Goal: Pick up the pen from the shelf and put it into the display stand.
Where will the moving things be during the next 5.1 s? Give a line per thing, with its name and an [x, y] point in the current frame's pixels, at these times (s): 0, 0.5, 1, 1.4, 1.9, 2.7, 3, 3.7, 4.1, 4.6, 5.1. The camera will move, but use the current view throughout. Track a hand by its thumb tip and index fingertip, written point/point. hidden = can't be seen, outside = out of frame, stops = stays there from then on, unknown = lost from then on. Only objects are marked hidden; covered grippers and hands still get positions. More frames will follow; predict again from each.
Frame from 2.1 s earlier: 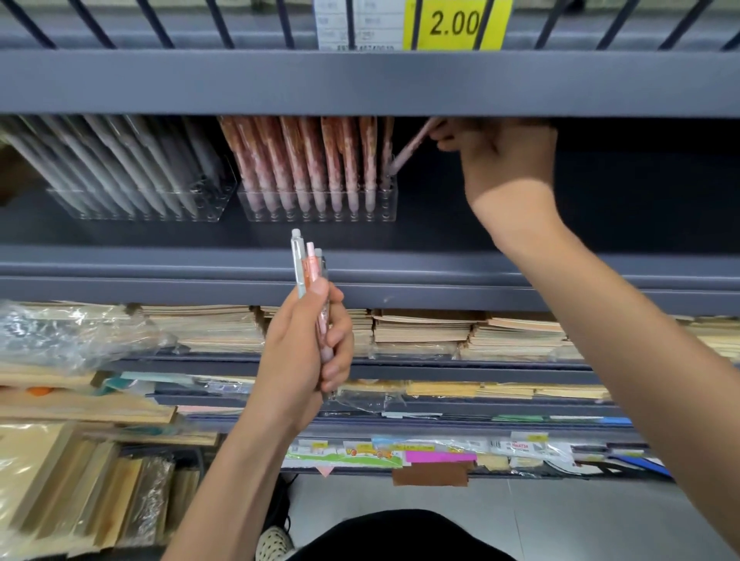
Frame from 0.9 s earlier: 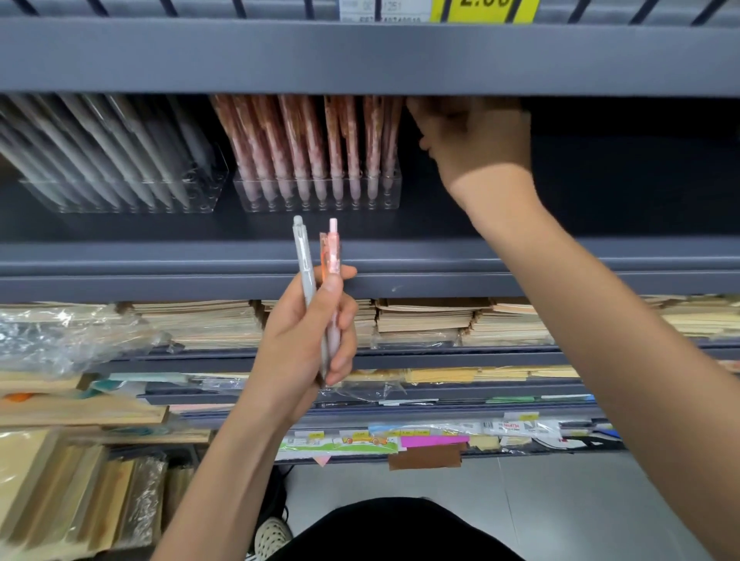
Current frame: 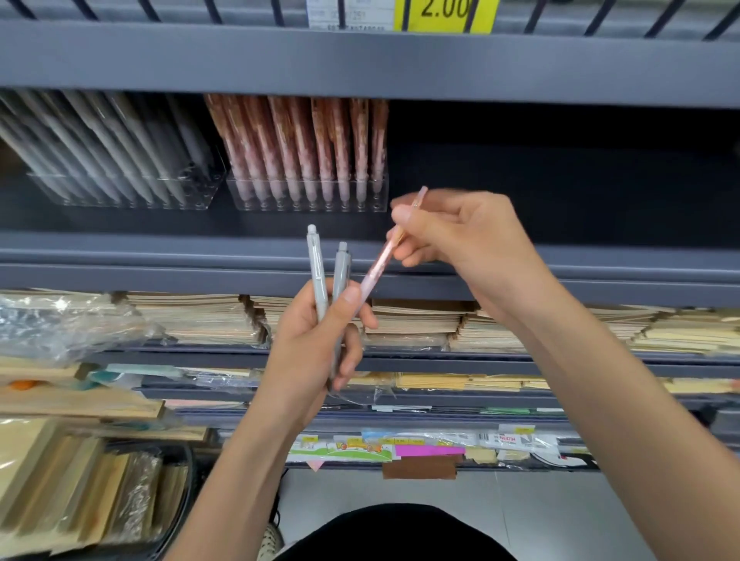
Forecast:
pink patterned pen: [390, 248] [408, 142] [385, 160] [392, 161] [394, 162] [415, 152] stops
gray pen: [340, 295] [308, 285] [273, 282] [244, 287] [174, 298] [27, 312] [52, 255] [137, 143] [167, 146] [83, 139] [83, 139]
white pen: [319, 286] [290, 279] [248, 269] [215, 272] [136, 277] outside [12, 281] [37, 274] [42, 288] outside [64, 146]
left hand: [353, 285]/[361, 298] [311, 281]/[333, 289] [273, 272]/[301, 281] [248, 279]/[261, 289] [179, 283]/[209, 279] [46, 300]/[67, 316] [61, 296]/[89, 305] [53, 284]/[83, 301] [48, 306]/[74, 312] [25, 302]/[46, 295] outside
right hand: [399, 213]/[393, 212] [456, 122]/[442, 116] [383, 101]/[390, 95] [392, 102]/[405, 97] [377, 103]/[392, 103] [61, 275]/[69, 272] [77, 224]/[89, 222] [157, 107]/[179, 124] [173, 98]/[193, 129] [34, 242]/[43, 243] [155, 133]/[167, 139]

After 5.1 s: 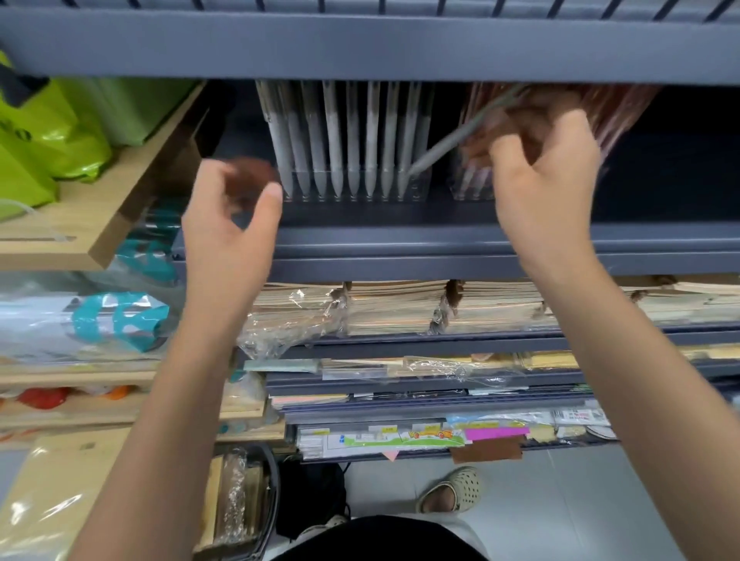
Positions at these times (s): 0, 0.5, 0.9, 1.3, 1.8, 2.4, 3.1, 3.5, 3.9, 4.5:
white pen: [453, 139] [427, 138] [426, 132] stops
left hand: [271, 186]/[263, 167] [278, 157]/[262, 141] [280, 157]/[271, 151] [279, 158]/[271, 153] [283, 163]/[272, 158] [284, 151]/[279, 152] [290, 147]/[298, 145] [298, 141]/[292, 148] [306, 144]/[307, 145] [312, 139]/[312, 142]
right hand: [500, 125]/[505, 130] [430, 109]/[433, 122] [433, 142]/[430, 129] [422, 150]/[433, 142] [426, 155]/[432, 146] [424, 151]/[432, 147] [425, 152]/[426, 144] [426, 153]/[427, 149] stops

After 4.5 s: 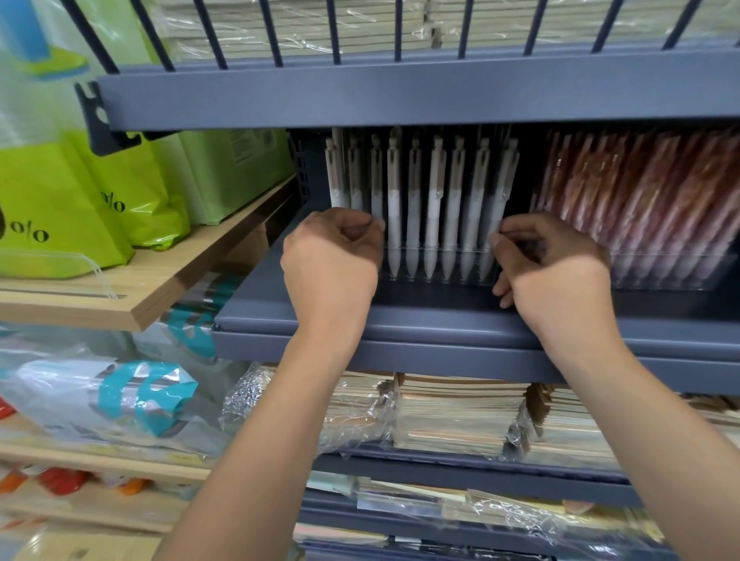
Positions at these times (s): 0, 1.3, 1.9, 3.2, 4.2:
left hand: [373, 215]/[372, 219] [393, 217]/[391, 221] [415, 217]/[406, 225] [431, 212]/[429, 217] [458, 213]/[449, 234]

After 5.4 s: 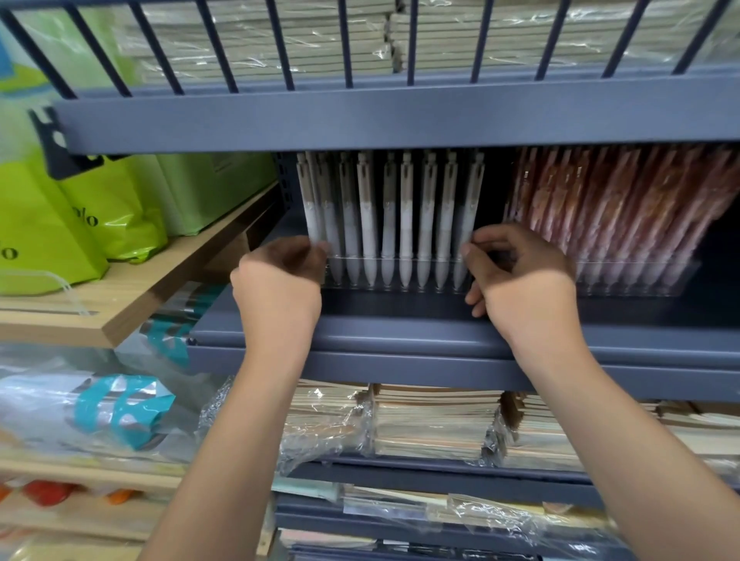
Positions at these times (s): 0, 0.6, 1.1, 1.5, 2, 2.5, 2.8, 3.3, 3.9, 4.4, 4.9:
left hand: [322, 236]/[310, 239] [320, 241]/[301, 235] [557, 265]/[538, 238] [524, 242]/[502, 243] [519, 242]/[510, 241] [544, 237]/[524, 234] [588, 237]/[580, 246] [569, 240]/[567, 258] [573, 241]/[566, 247] [603, 237]/[584, 242] [593, 245]/[587, 247]
right hand: [469, 241]/[472, 238] [471, 242]/[471, 238] outside [703, 254]/[703, 239] [684, 245]/[689, 247] [688, 247]/[692, 248] [694, 248]/[691, 246] [691, 246]/[705, 252] [691, 247]/[698, 250] [688, 249]/[694, 247] [689, 250]/[692, 248]

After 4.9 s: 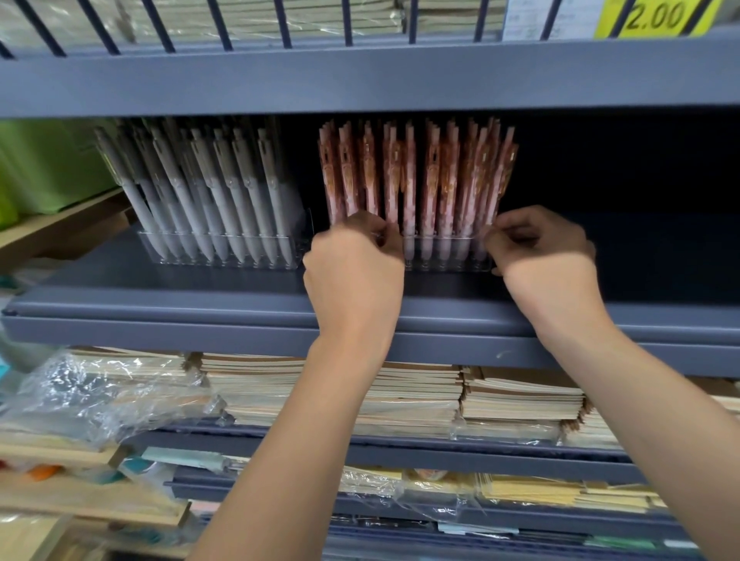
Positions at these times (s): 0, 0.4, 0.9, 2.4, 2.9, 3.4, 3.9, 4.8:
left hand: [389, 220]/[392, 223] [410, 210]/[413, 224] [418, 208]/[412, 215] [410, 215]/[410, 212] [453, 206]/[453, 209] [449, 212]/[453, 227] [456, 208]/[448, 214] [359, 259]/[335, 243]

